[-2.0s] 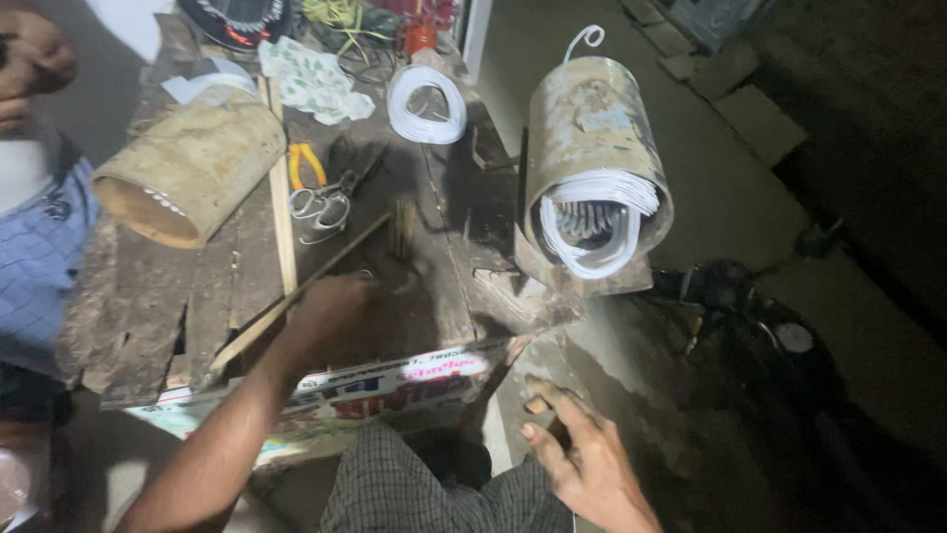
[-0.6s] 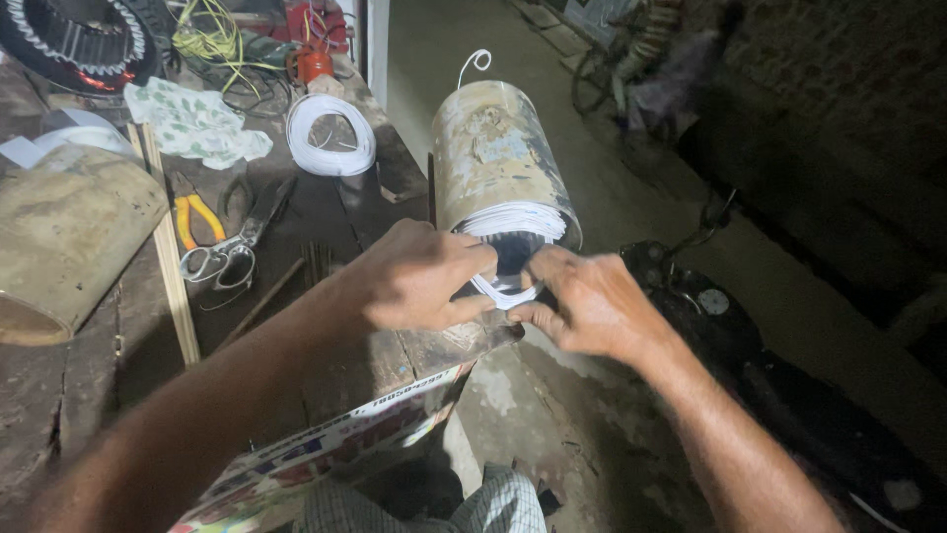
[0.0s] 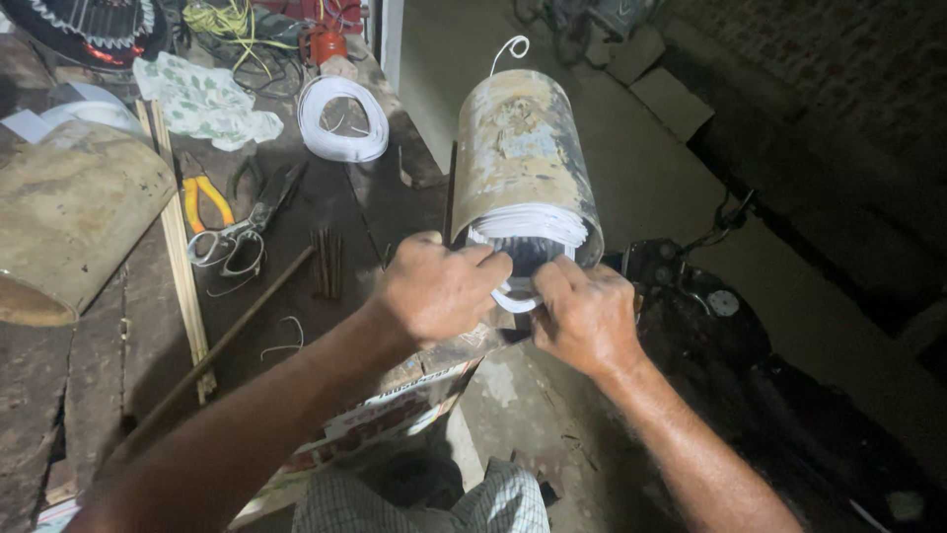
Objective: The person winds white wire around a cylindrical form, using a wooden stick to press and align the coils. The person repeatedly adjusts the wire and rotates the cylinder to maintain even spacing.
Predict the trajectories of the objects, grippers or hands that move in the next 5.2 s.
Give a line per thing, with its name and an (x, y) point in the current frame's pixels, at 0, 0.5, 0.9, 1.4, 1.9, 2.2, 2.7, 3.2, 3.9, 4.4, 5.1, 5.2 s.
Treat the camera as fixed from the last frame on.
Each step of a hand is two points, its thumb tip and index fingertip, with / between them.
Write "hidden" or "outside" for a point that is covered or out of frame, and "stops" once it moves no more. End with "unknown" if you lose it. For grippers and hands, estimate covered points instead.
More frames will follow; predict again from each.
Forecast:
white wire winding coil: (521, 274) (524, 274) (526, 273) (523, 271) (524, 265) (526, 263) (535, 263) (540, 255) (524, 245) (532, 242) (520, 246) (518, 248)
left hand: (489, 292)/(494, 269) (496, 308)/(483, 286) (494, 322)/(506, 264) (481, 308)/(504, 291) (487, 296)/(483, 285) (487, 302)/(496, 294) (514, 316)/(514, 297) (555, 310)/(533, 286) (539, 295)/(536, 292) (549, 296)/(535, 286) (478, 261)/(443, 194) (472, 257)/(445, 201)
right hand: (539, 307)/(547, 289) (530, 312)/(549, 297) (522, 312)/(545, 266) (523, 311)/(536, 304) (533, 311)/(535, 304) (526, 310)/(533, 297) (573, 304)/(595, 294) (584, 247)/(603, 273) (582, 257)/(595, 281) (595, 273)/(606, 296) (497, 297)/(500, 282) (493, 299)/(497, 284)

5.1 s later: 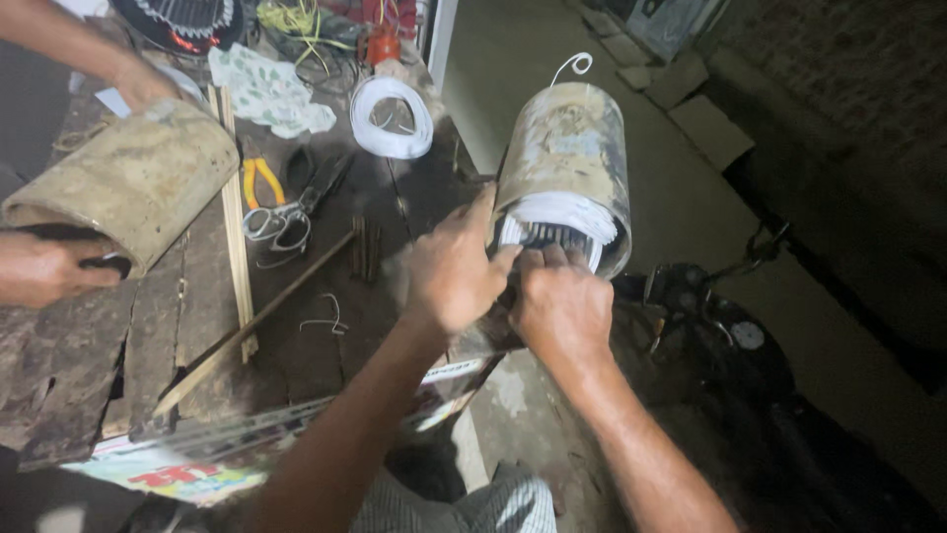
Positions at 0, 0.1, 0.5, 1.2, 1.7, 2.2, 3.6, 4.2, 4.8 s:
worn metal cylinder (motor stator) with white windings: (565, 175) (564, 176) (558, 172) (560, 174) (571, 176) (570, 179) (575, 184) (587, 195) (618, 208)
white wire winding coil: (555, 243) (552, 245) (555, 241) (534, 234) (540, 230) (536, 227) (522, 222) (497, 206) (655, 303)
left hand: (515, 250)/(488, 184) (510, 245)/(489, 191) (488, 239)/(490, 221) (483, 271)/(479, 260) (496, 240)/(489, 244) (521, 270)/(526, 263) (511, 228)/(473, 234) (483, 199)/(450, 215) (615, 371)/(621, 351)
right hand: (529, 287)/(533, 273) (525, 288)/(530, 274) (514, 276)/(528, 271) (703, 156)/(698, 148) (650, 101)/(626, 114) (645, 106)/(635, 127) (666, 116)/(645, 143) (701, 150)/(704, 156) (688, 343)/(684, 330)

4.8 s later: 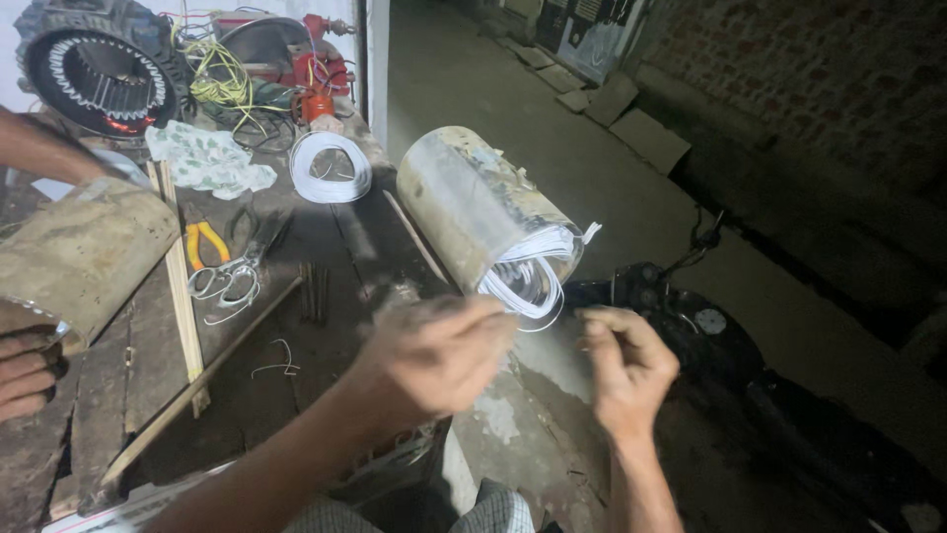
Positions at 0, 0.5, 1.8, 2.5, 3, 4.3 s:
white wire winding coil: (525, 281) (516, 280) (496, 263) (489, 273) (489, 283) (482, 288)
left hand: (504, 346)/(503, 327) (505, 336)/(504, 310) (500, 333)/(485, 318) (490, 328)/(495, 307) (459, 331)/(468, 302) (457, 336)/(463, 299)
right hand: (589, 319)/(586, 309) (519, 324)/(522, 311) (520, 280)/(556, 232) (523, 273)/(539, 243) (520, 347)/(522, 312) (498, 334)/(505, 311)

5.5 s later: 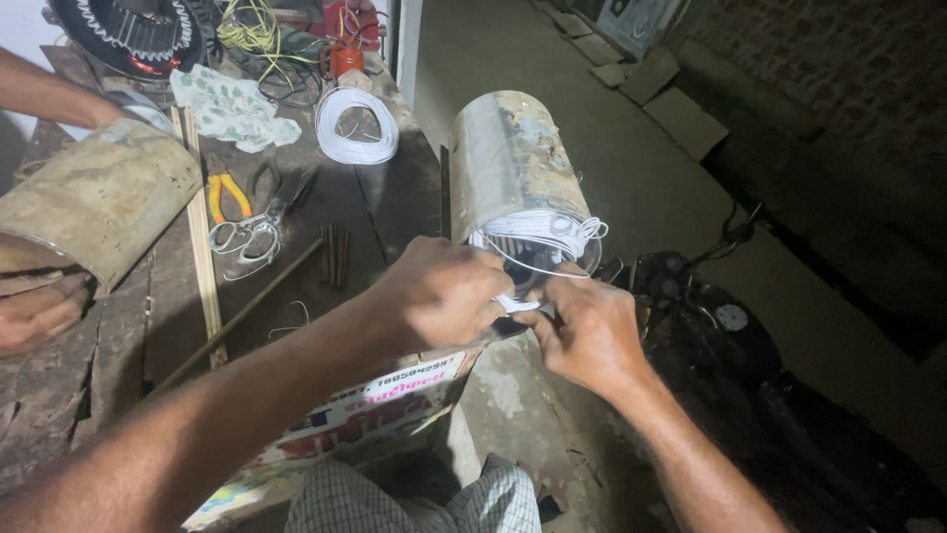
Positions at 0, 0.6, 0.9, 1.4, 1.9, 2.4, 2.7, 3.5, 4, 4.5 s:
left hand: (499, 307)/(501, 291) (480, 325)/(474, 314) (483, 315)/(483, 306) (502, 302)/(509, 285) (502, 304)/(518, 276) (502, 319)/(509, 278) (498, 297)/(512, 270) (488, 277)/(453, 216) (490, 293)/(457, 218) (481, 279)/(447, 214)
right hand: (523, 315)/(546, 305) (515, 316)/(541, 306) (524, 315)/(540, 307) (537, 300)/(542, 293) (516, 318)/(545, 287) (517, 316)/(540, 273) (514, 310)/(543, 293) (539, 423)/(555, 419) (585, 450)/(629, 455) (506, 297)/(515, 322)

